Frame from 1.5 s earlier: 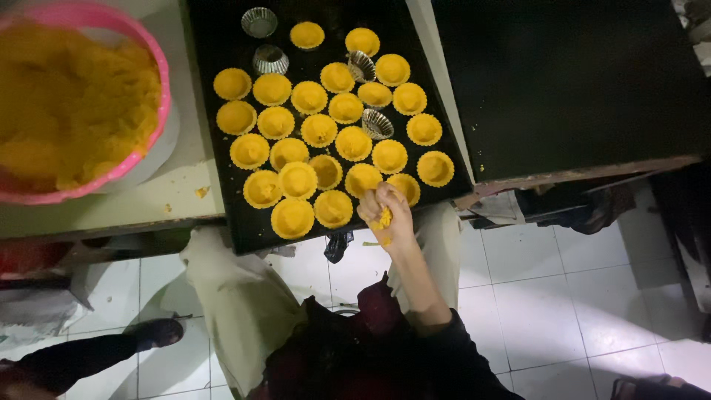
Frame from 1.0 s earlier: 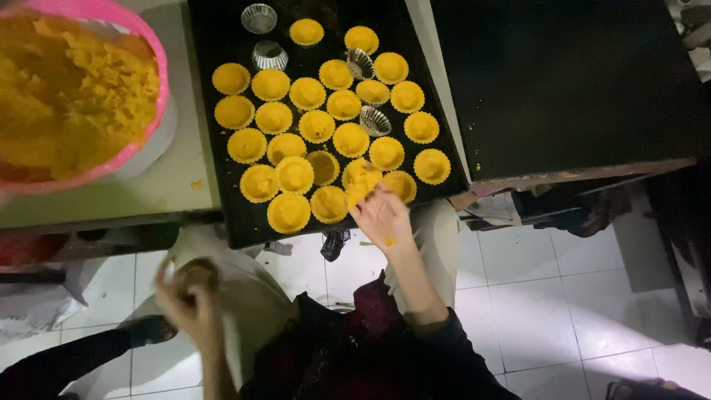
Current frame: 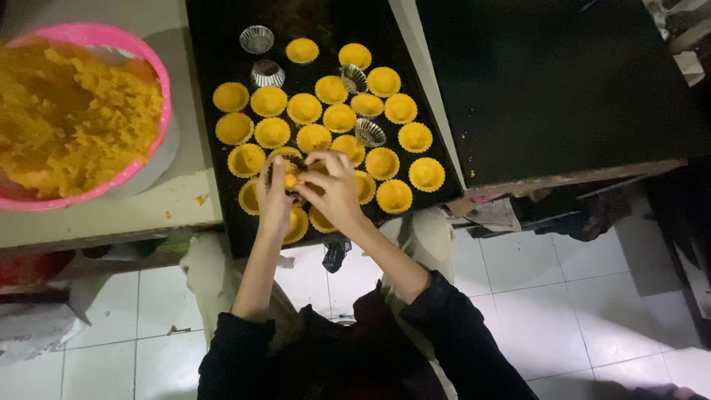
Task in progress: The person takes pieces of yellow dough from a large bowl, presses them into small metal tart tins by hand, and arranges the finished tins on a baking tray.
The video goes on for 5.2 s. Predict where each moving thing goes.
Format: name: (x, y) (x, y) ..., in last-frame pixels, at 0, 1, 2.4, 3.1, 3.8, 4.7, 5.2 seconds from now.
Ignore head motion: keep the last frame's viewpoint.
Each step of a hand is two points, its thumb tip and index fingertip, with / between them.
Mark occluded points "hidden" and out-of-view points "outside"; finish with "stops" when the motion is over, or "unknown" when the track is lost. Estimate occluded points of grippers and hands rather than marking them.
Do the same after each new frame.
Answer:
fluted metal tart tin: (292, 178) (308, 182) (317, 176) (320, 175) (314, 177) (318, 180) (319, 184)
piece of yellow dough: (291, 179) (307, 180) (317, 175) (320, 174) (314, 176) (318, 179) (319, 183)
left hand: (282, 158)/(277, 157) (319, 182)/(320, 169) (308, 177)/(302, 168) (319, 177)/(305, 152) (304, 177)/(301, 165) (309, 177)/(309, 163) (314, 179)/(313, 168)
right hand: (297, 185)/(302, 184) (306, 190)/(308, 178) (313, 175)/(317, 156) (326, 172)/(332, 172) (314, 172)/(324, 168) (322, 174)/(327, 168) (323, 172)/(327, 171)

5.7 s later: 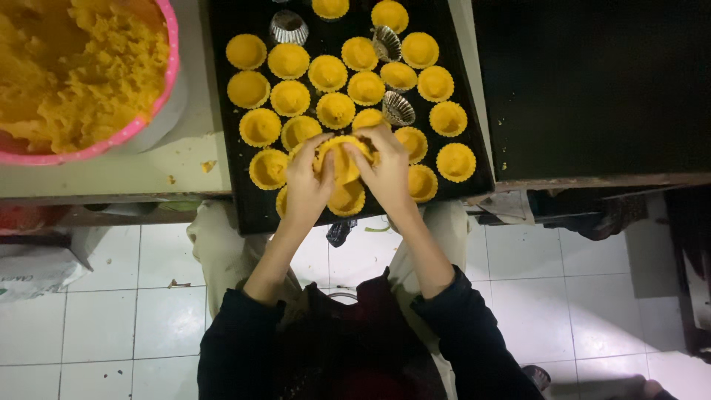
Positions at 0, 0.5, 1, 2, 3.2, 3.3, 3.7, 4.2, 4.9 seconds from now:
fluted metal tart tin: (343, 160) (342, 163) (343, 160) (346, 162) (341, 181) (346, 190) (350, 196) (339, 172) (322, 127)
piece of yellow dough: (343, 159) (342, 162) (343, 159) (346, 160) (341, 178) (346, 187) (350, 195) (339, 171) (322, 127)
left hand: (332, 156)/(335, 140) (330, 157)/(333, 134) (336, 162)/(331, 126) (343, 170)/(337, 132) (347, 170)/(349, 166) (347, 185)/(357, 181) (347, 193)/(353, 197) (371, 173)/(333, 154) (305, 110)/(293, 108)
right hand: (347, 148)/(354, 142) (345, 153)/(354, 145) (347, 153)/(360, 152) (343, 156)/(359, 153) (350, 176)/(340, 142) (356, 184)/(343, 152) (349, 172)/(341, 163) (358, 134)/(351, 125) (322, 138)/(343, 108)

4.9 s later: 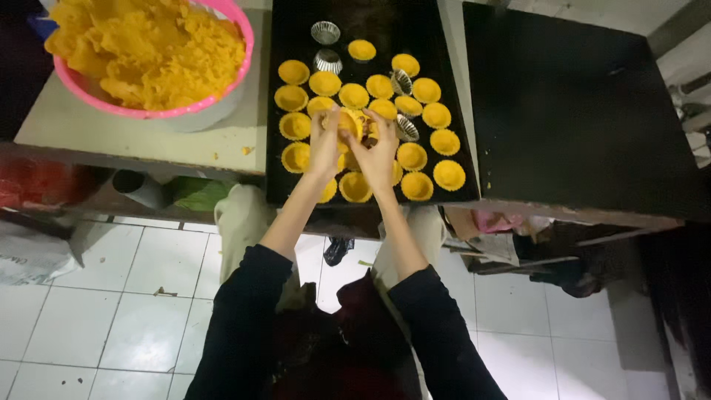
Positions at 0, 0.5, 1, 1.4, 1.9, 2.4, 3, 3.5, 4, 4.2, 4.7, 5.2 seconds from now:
fluted metal tart tin: (348, 126) (346, 121) (344, 128) (347, 136) (342, 138) (350, 132) (347, 129) (348, 140) (351, 147) stops
piece of yellow dough: (348, 126) (346, 121) (344, 128) (347, 136) (342, 138) (350, 132) (347, 129) (348, 140) (351, 147) stops
left hand: (340, 106)/(326, 113) (342, 102)/(346, 104) (333, 101)/(329, 109) (346, 107)/(354, 128) (341, 114)/(350, 121) (348, 93)/(358, 112) (335, 105)/(350, 115) (341, 116)/(346, 127) (348, 125)/(350, 135) (350, 127)/(351, 136) (361, 111)/(357, 122) (356, 121)/(364, 129)
right hand: (347, 132)/(366, 113) (351, 128)/(356, 108) (351, 128)/(357, 119) (368, 126)/(364, 125) (350, 139)/(353, 129) (359, 134)/(360, 125) (388, 123)/(389, 119) (353, 138)/(360, 129) (356, 137)/(362, 136) (355, 141)/(360, 137) (357, 145)/(362, 144) (355, 155)/(357, 139)

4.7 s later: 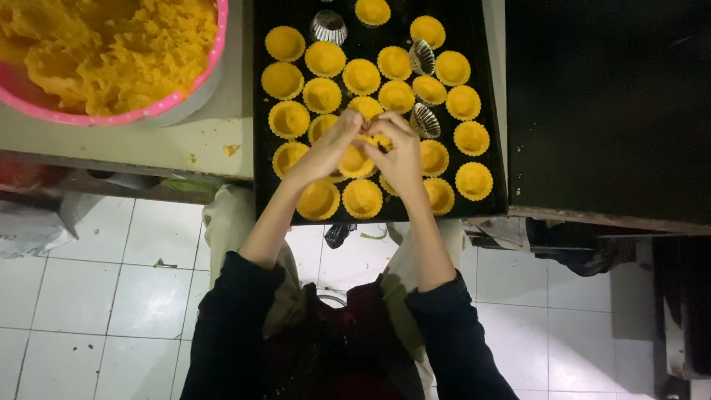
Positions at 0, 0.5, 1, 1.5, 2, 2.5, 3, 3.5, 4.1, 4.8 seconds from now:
fluted metal tart tin: (355, 156) (355, 153) (356, 159) (354, 155) (355, 165) (357, 162) (354, 167) (360, 172) (359, 165) (359, 159)
piece of yellow dough: (355, 156) (355, 153) (356, 159) (354, 155) (355, 165) (357, 162) (354, 167) (360, 172) (359, 165) (359, 159)
left hand: (369, 114)/(363, 114) (362, 116)/(371, 121) (353, 111)/(370, 138) (351, 102)/(364, 124) (367, 105)/(374, 126) (355, 98)/(375, 116) (354, 97)/(373, 114) (366, 109)/(372, 128) (357, 107)/(370, 119) (357, 104)/(373, 117)
right hand: (362, 142)/(369, 142) (361, 158)/(363, 138) (383, 129)/(376, 108) (351, 156)/(360, 138) (354, 153)/(358, 150) (356, 155)/(362, 153) (351, 158)/(359, 153) (354, 159)/(364, 156) (355, 156)/(367, 150) (360, 148)/(370, 147)

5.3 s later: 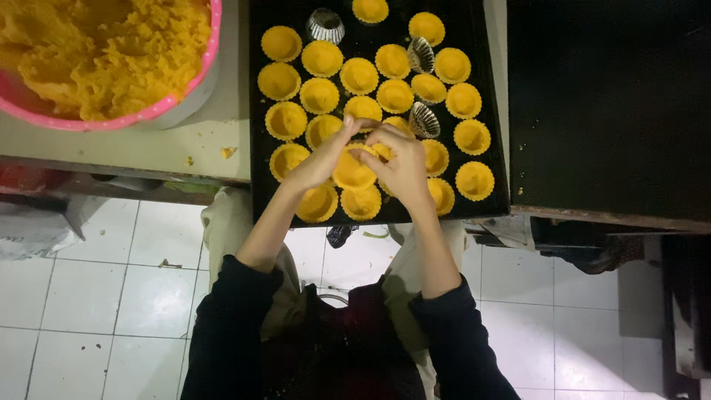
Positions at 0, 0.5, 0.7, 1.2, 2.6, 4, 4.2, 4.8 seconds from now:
fluted metal tart tin: (354, 167) (361, 155) (351, 136) (347, 139) (361, 164) (356, 143) stops
piece of yellow dough: (354, 167) (361, 155) (351, 136) (347, 139) (361, 164) (356, 143) stops
left hand: (357, 109)/(377, 122) (345, 121)/(376, 124) (332, 103)/(366, 111) (318, 102)/(361, 123) (370, 118)/(380, 130) (347, 115)/(364, 121) (347, 116)/(357, 123) (346, 119)/(361, 133)
right hand: (358, 154)/(366, 152) (365, 142)/(373, 136) (345, 155)/(368, 116) (382, 129)/(374, 130) (376, 132)/(368, 144) (403, 122)/(385, 134) (362, 142)/(370, 129) (379, 130)/(374, 132)

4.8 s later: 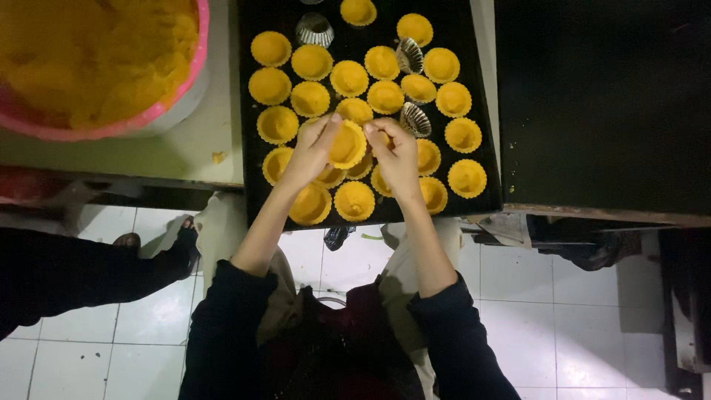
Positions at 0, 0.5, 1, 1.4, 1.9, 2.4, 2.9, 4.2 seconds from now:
fluted metal tart tin: (344, 144) (343, 143) (342, 138) (340, 145) (330, 125) (346, 38) stops
piece of yellow dough: (344, 144) (343, 143) (342, 138) (340, 145) (330, 125) (346, 38) stops
fluted metal tart tin: (416, 120) (416, 120) (416, 120) (416, 120) (416, 120) (416, 120) (416, 120) (322, 106)
left hand: (335, 120)/(351, 133) (334, 116)/(345, 128) (329, 113)/(344, 121) (332, 116)/(345, 136) (320, 105)/(332, 104) (352, 14)/(356, 28) (422, 90)/(416, 83) (302, 99)/(315, 96)
right hand: (368, 129)/(363, 132) (368, 129)/(364, 136) (340, 155)/(356, 125) (356, 142)/(355, 140) (376, 126)/(370, 113) (375, 126)/(360, 123) (367, 131)/(357, 132) (356, 142)/(348, 136)

